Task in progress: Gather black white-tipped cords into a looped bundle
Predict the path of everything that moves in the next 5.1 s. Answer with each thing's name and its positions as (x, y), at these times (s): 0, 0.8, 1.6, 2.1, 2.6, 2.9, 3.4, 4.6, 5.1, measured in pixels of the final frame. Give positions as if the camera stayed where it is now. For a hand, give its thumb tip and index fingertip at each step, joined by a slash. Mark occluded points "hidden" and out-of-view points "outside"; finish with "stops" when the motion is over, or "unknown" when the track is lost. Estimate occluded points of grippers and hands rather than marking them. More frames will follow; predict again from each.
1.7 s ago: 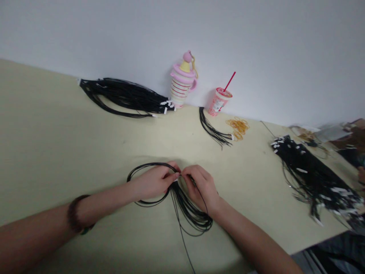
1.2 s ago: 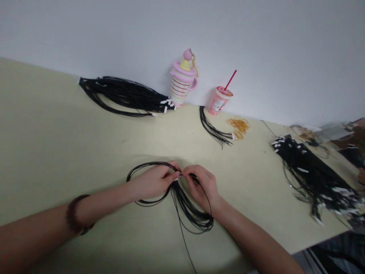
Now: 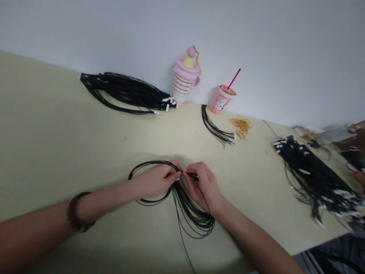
right hand: (189, 177)/(186, 173) (192, 172)/(192, 171) (194, 172)/(194, 168) (190, 177)/(190, 174) (189, 178)/(188, 176) (189, 178)/(188, 175) (189, 178)/(188, 176) (191, 177)/(191, 179) (191, 176)/(190, 178)

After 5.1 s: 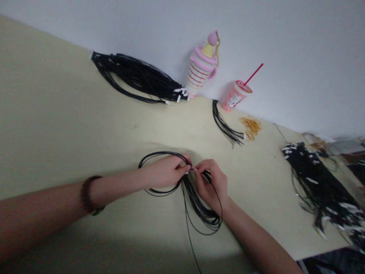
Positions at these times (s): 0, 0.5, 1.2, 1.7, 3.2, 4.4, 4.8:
right hand: (200, 172)/(199, 174) (200, 170)/(200, 169) (201, 172)/(199, 170) (200, 172)/(198, 170) (202, 167)/(204, 166) (198, 172)/(198, 171) (198, 174)/(196, 174)

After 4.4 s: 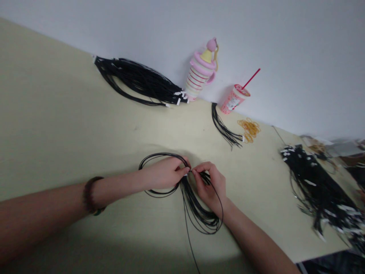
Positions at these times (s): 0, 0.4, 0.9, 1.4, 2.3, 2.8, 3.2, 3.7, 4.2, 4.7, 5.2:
right hand: (198, 174)/(197, 172) (197, 175)/(195, 176) (196, 174)/(194, 172) (197, 174)/(193, 170) (196, 174)/(192, 172) (221, 195)/(212, 206) (205, 204)/(197, 206) (199, 207)/(201, 199) (227, 179)/(225, 176) (250, 152)/(251, 148) (239, 152)/(236, 149)

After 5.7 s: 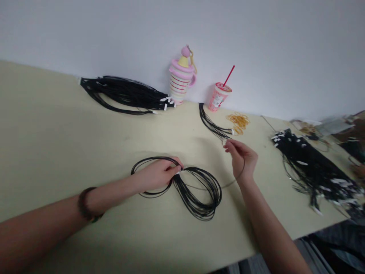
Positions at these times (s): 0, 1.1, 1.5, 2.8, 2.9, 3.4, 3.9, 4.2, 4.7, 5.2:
right hand: (228, 144)/(227, 141) (186, 167)/(186, 169) (187, 167)/(187, 171) (184, 169)/(187, 174) (184, 170)/(186, 175) (185, 169)/(183, 169) (188, 169)/(183, 167) (189, 171)/(184, 170) stops

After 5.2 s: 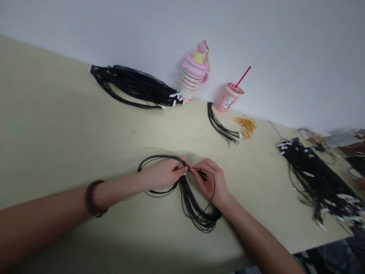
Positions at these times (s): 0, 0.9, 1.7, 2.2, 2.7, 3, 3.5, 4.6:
black white-tipped cord bundle: (182, 180) (183, 179) (182, 180) (183, 179) (182, 180) (186, 178) (191, 177) (178, 144)
left hand: (189, 168)/(191, 172) (189, 168)/(190, 173) (189, 167)/(190, 172) (191, 168)/(191, 171) (190, 170)/(188, 173) (192, 177)/(189, 161) (179, 174)/(185, 158) (148, 123)/(133, 126)
right hand: (194, 171)/(191, 172) (194, 173)/(190, 172) (194, 170)/(191, 171) (223, 184)/(218, 174) (195, 183)/(196, 172) (201, 171)/(199, 159) (212, 159)/(211, 150) (219, 154)/(217, 147)

